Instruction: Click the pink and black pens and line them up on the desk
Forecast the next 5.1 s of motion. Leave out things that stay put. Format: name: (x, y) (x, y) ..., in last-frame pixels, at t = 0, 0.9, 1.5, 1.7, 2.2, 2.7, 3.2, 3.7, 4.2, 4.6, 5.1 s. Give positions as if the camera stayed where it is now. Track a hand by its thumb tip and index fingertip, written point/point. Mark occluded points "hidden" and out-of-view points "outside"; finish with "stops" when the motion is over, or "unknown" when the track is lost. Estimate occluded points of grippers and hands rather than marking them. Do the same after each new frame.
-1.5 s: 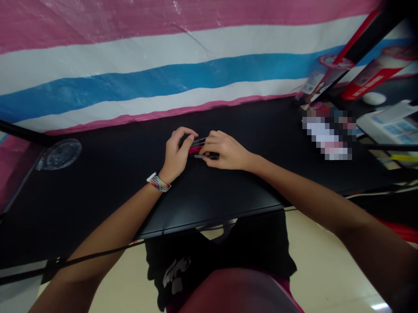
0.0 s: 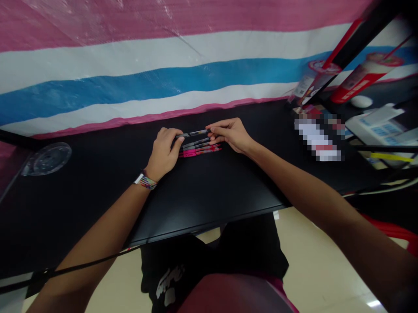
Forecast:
black and grey pen: (194, 133) (192, 130) (194, 128) (194, 127) (196, 127) (197, 124) (195, 131) (194, 130) (196, 130) (198, 130) (198, 126)
left hand: (185, 138)/(185, 139) (183, 134)/(181, 138) (180, 131)/(177, 131) (178, 131)/(177, 130) (174, 131)/(175, 130) (172, 130)/(170, 128) (176, 131)/(178, 140) (182, 135)/(174, 118) (179, 132)/(177, 124) (184, 135)/(181, 137) (183, 133)/(180, 132)
right hand: (207, 129)/(207, 129) (208, 127)/(208, 126) (209, 124)/(210, 125) (209, 125)/(210, 125) (213, 125)/(213, 123) (221, 121)/(219, 119) (212, 129)/(210, 125) (212, 128)/(209, 125) (211, 129)/(208, 126) (213, 127)/(211, 125) (220, 119)/(209, 119)

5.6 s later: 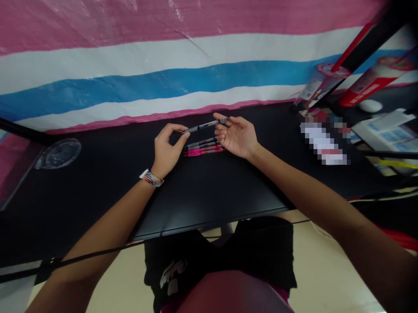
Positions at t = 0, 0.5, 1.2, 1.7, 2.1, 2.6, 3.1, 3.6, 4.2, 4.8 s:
black and grey pen: (206, 125) (205, 125) (204, 125) (204, 125) (204, 124) (204, 133) (203, 138) stops
pink pen: (204, 152) (204, 152) (204, 152) (204, 152) (204, 152) (204, 152) (204, 152) (204, 152) (203, 158) (202, 135)
left hand: (190, 132)/(186, 131) (188, 132)/(186, 131) (188, 131)/(185, 130) (187, 131)/(185, 130) (186, 132)/(184, 129) (187, 136)/(189, 136) (187, 139)/(190, 140) (187, 137)/(189, 140) (186, 135)/(189, 140) (196, 138)/(196, 136)
right hand: (226, 116)/(215, 118) (223, 118)/(214, 118) (224, 117)/(214, 118) (223, 119)/(216, 119) (224, 117)/(215, 119) (219, 131)/(214, 131) (220, 134)/(214, 137) (221, 134)/(215, 135) (207, 161)/(205, 159) (212, 132)/(212, 131)

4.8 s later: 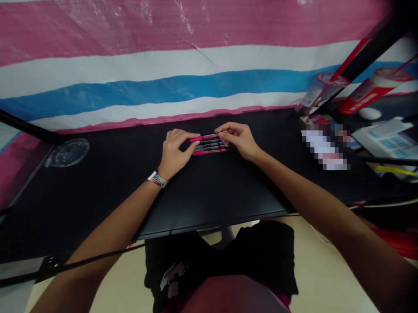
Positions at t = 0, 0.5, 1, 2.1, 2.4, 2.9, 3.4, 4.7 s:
pink pen: (206, 137) (207, 136) (207, 135) (208, 125) (209, 130) (205, 133) (206, 132) (209, 129)
left hand: (201, 141)/(201, 138) (197, 137)/(195, 141) (193, 134)/(194, 138) (189, 129)/(187, 127) (193, 133)/(191, 133) (192, 132)/(191, 128) (195, 135)/(188, 125) (193, 135)/(192, 132)
right hand: (217, 135)/(216, 134) (216, 136)/(216, 131) (217, 134)/(217, 129) (231, 125)/(230, 119) (224, 131)/(222, 126) (219, 135)/(216, 129) (218, 135)/(216, 130) (234, 122)/(211, 125)

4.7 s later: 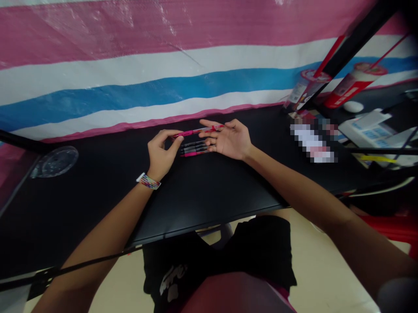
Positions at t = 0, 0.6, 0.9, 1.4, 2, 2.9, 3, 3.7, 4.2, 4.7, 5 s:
pink pen: (200, 130) (200, 129) (200, 131) (201, 130) (200, 131) (198, 139) (198, 139) (198, 140) stops
left hand: (184, 137)/(182, 134) (184, 136)/(183, 132) (185, 137)/(183, 132) (184, 137)/(183, 131) (186, 137)/(185, 133) (186, 141)/(188, 140) (185, 141)/(188, 141) (183, 141)/(186, 140) (170, 129)/(177, 129) (177, 131)/(184, 132) (179, 133)/(186, 138)
right hand: (223, 122)/(201, 126) (221, 122)/(204, 122) (219, 120)/(205, 121) (219, 121)/(205, 121) (220, 120)/(206, 120) (213, 134)/(205, 135) (214, 134)/(204, 135) (217, 136)/(205, 137) (219, 130)/(208, 122) (215, 139)/(204, 127) (214, 143)/(202, 133)

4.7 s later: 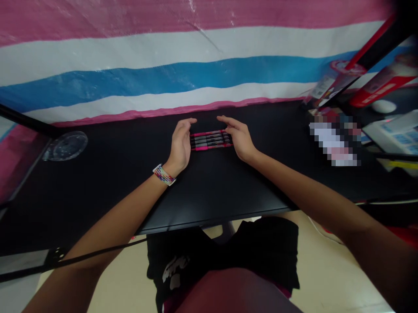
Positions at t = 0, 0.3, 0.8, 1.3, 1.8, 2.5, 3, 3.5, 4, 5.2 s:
pink pen: (212, 147) (212, 147) (210, 153) (212, 138) (212, 126) (212, 126) (212, 125) (210, 123) (209, 121) (210, 124)
left hand: (187, 120)/(194, 122) (189, 123)/(196, 129) (191, 126)/(196, 131) (210, 139)/(211, 139) (202, 131)/(204, 129) (201, 131)/(204, 134) (196, 126)/(195, 129) (193, 124)/(191, 131) (185, 120)/(185, 131) (199, 131)/(187, 113)
right hand: (226, 132)/(215, 118) (225, 136)/(213, 125) (211, 154)/(209, 156) (215, 142)/(209, 141) (219, 128)/(217, 126) (220, 128)/(218, 124) (221, 125)/(220, 121) (221, 124)/(220, 120) (226, 124)/(224, 118) (222, 127)/(220, 122)

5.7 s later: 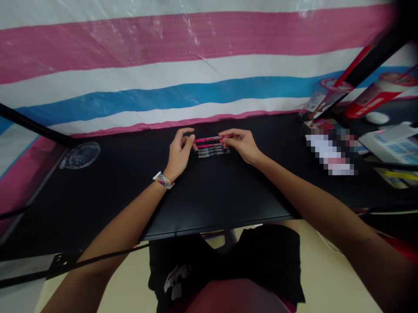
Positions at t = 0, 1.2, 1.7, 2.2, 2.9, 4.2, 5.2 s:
left hand: (197, 137)/(194, 130) (201, 139)/(199, 140) (201, 139)/(199, 139) (201, 139)/(199, 139) (203, 140)/(200, 140) (197, 143)/(201, 141) (184, 142)/(191, 139)
right hand: (221, 140)/(219, 135) (232, 132)/(216, 132) (233, 130)/(215, 130) (234, 129)/(218, 126) (233, 130)/(218, 126) (229, 139)/(221, 138) (241, 134)/(230, 127)

